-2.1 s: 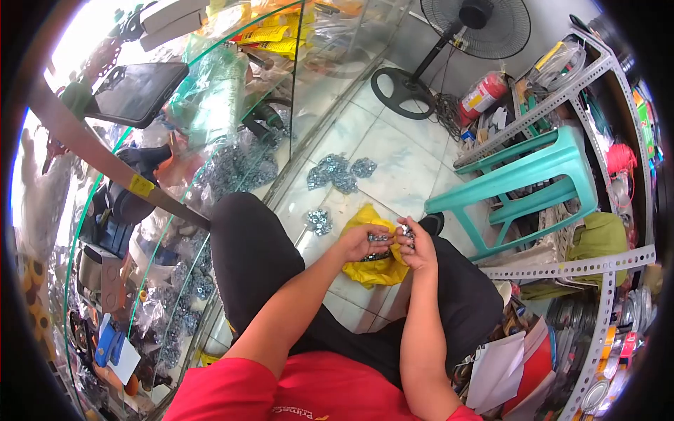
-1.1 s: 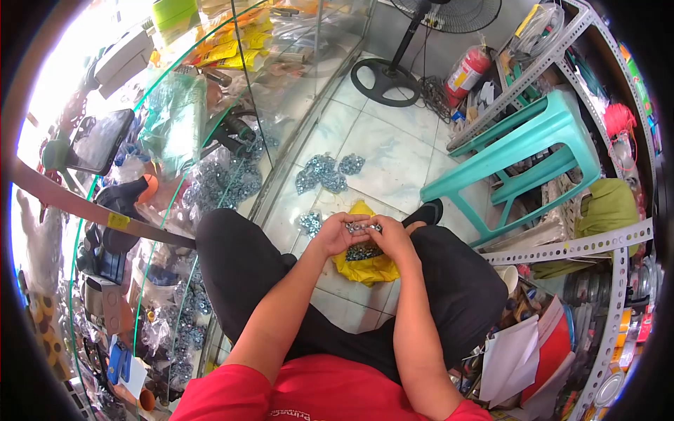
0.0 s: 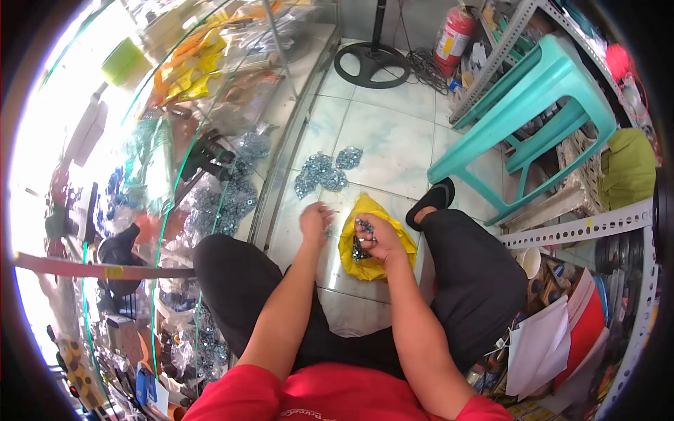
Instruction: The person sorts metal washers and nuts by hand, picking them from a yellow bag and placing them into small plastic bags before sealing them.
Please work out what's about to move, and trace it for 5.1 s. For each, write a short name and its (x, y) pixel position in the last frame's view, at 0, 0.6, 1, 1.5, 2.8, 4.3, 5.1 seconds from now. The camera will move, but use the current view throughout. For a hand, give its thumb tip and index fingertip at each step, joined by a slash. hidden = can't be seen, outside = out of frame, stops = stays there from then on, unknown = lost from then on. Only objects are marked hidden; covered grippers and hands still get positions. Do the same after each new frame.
left hand: (319, 204)/(325, 204) (357, 210)/(366, 214) (358, 215)/(369, 213) (314, 200)/(318, 200) (368, 207)/(375, 209) (311, 217)/(313, 215) (348, 207)/(360, 207)
right hand: (363, 216)/(362, 221) (361, 214)/(361, 223) (368, 212)/(364, 216) (362, 233)/(360, 236) (375, 209)/(366, 200) (360, 248)/(359, 249) (371, 212)/(357, 214)

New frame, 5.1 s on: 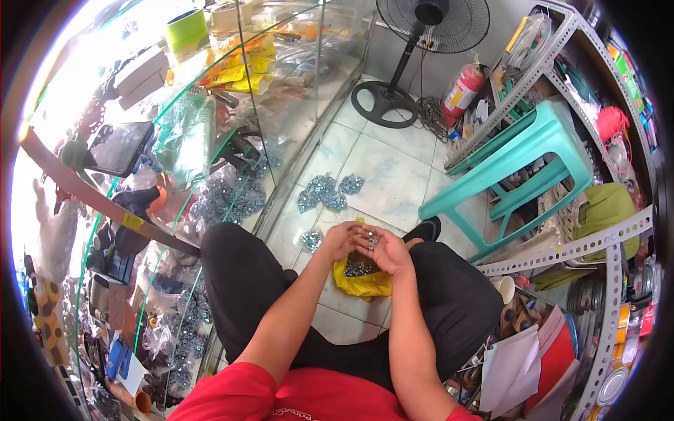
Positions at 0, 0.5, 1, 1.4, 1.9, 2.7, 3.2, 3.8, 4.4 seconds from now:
yellow bag: (363, 269) (363, 269) (363, 269) (363, 269) (363, 269) (363, 269) (363, 269) (371, 257) (372, 255)
handful of metal nuts: (371, 241) (356, 239) (350, 237) (340, 230) hidden hidden hidden hidden hidden
left hand: (354, 223)/(364, 225) (356, 226)/(363, 232) (349, 221)/(363, 228) (337, 219)/(350, 219) (306, 227)/(308, 228) (303, 237)/(297, 244) (303, 231)/(300, 236) (358, 247)/(349, 233) (353, 247)/(345, 235)
right hand: (377, 228)/(364, 228) (367, 255)/(364, 261) (352, 266)/(354, 264) (349, 248)/(355, 246) (350, 248)/(356, 248) (321, 234)/(327, 237) (325, 227)/(327, 233) (343, 262)/(351, 247) (348, 257)/(349, 250)

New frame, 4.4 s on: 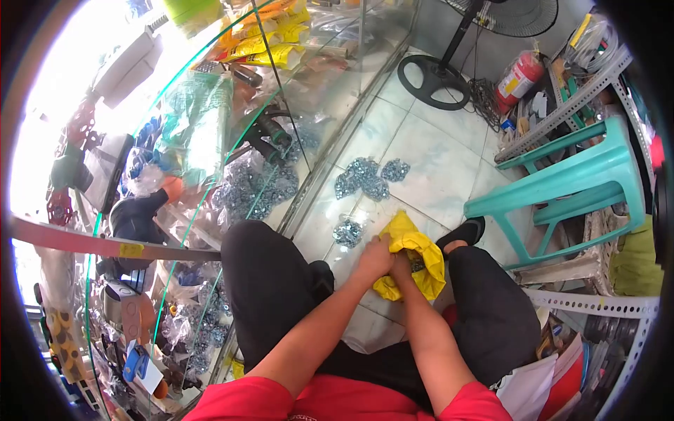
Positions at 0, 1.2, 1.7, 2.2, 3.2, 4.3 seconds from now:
yellow bag: (411, 256) (408, 274) stops
left hand: (393, 250)/(386, 236) (405, 256)/(415, 261) (404, 252)/(414, 257) (361, 220)/(359, 222) (421, 238)/(435, 238) (423, 238)/(433, 236)
right hand: (385, 254)/(387, 245) (412, 262)/(414, 270) (420, 250)/(423, 262) (422, 245)/(420, 252) (444, 235)/(436, 227) (438, 235)/(433, 228)

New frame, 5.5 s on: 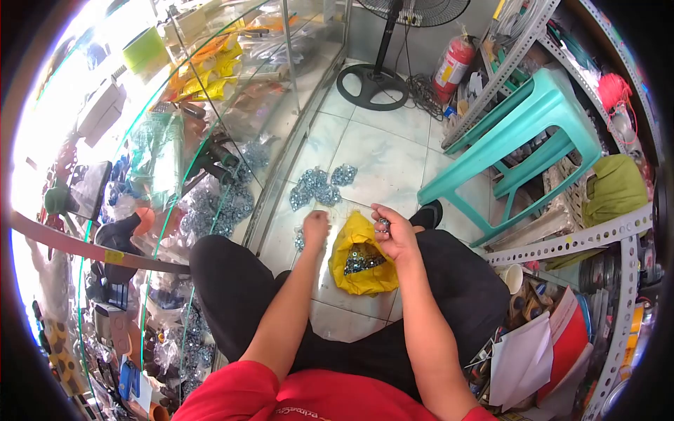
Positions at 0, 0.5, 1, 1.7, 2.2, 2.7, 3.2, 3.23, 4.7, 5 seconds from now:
handful of metal nuts: (383, 225) (378, 236) (369, 235) (369, 234) (370, 232) hidden hidden hidden hidden hidden
left hand: (326, 214)/(329, 216) (367, 222)/(368, 222) (366, 218)/(374, 221) (368, 218)/(381, 218) (369, 218)/(383, 217) (315, 205)/(318, 208) (307, 233)/(306, 235) (307, 234)/(306, 235) (352, 255)/(359, 260) (353, 253)/(361, 259)
right hand: (381, 209)/(375, 206) (375, 218)/(368, 212) (378, 219)/(369, 212) (388, 220)/(377, 203) (384, 214)/(376, 200) (365, 248)/(359, 249) (362, 255)/(361, 251) (361, 256)/(361, 250) (351, 264)/(347, 261) (356, 261)/(351, 258)

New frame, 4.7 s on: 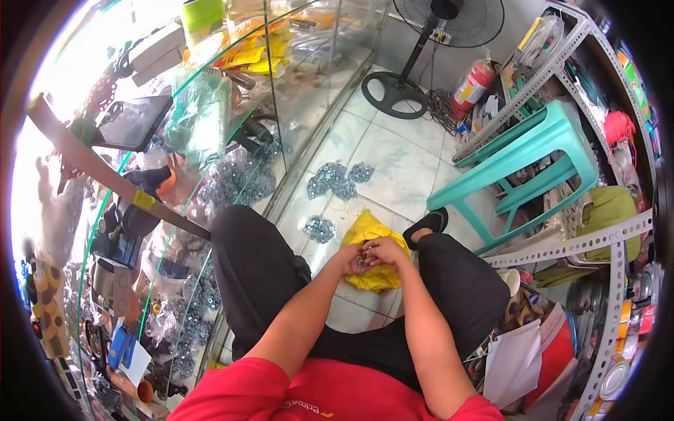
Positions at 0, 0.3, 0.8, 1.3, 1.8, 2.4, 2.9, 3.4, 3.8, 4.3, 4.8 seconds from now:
left hand: (366, 246)/(373, 251) (369, 243)/(376, 249) (370, 244)/(377, 250) (354, 260)/(353, 265) (316, 222)/(316, 222) (318, 216)/(319, 214) (367, 259)/(360, 268) (368, 245)/(375, 252) (370, 243)/(378, 250) (331, 236)/(330, 240) (314, 219)/(316, 221)
right hand: (367, 252)/(362, 250) (374, 249)/(368, 247) (374, 251)/(368, 249) (377, 258)/(373, 258) (365, 260)/(364, 257) (357, 256)/(358, 250) (370, 253)/(367, 254) (372, 252)/(369, 251) (376, 250)/(371, 249) (371, 269)/(368, 265) (360, 253)/(361, 243)

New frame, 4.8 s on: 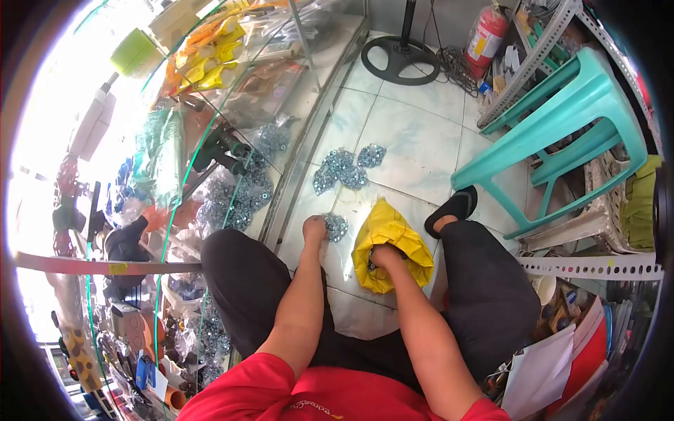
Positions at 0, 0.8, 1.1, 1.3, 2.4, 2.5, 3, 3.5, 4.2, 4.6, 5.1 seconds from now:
small clear plastic bag of nuts: (335, 226) (328, 225) (328, 226) (330, 226) (276, 280) (287, 276) (320, 278) (353, 279) (426, 235) (373, 369) (340, 259)
left hand: (321, 219)/(325, 220) (315, 230)/(313, 227) (309, 225)/(309, 227) (309, 217)/(311, 217) (293, 290)/(287, 254) (304, 277)/(298, 252) (363, 272)/(357, 254) (351, 289)/(359, 277) (372, 284)/(390, 274) (327, 416)/(329, 411) (315, 266)/(315, 257)
right hand: (373, 252)/(375, 240) (328, 228)/(339, 227) (334, 227)/(341, 230) (338, 222)/(344, 227) (210, 291)/(226, 295) (226, 274)/(238, 279) (306, 304)/(285, 275) (369, 297)/(377, 288) (394, 292)/(381, 328) (335, 354)/(324, 354) (326, 264)/(315, 254)

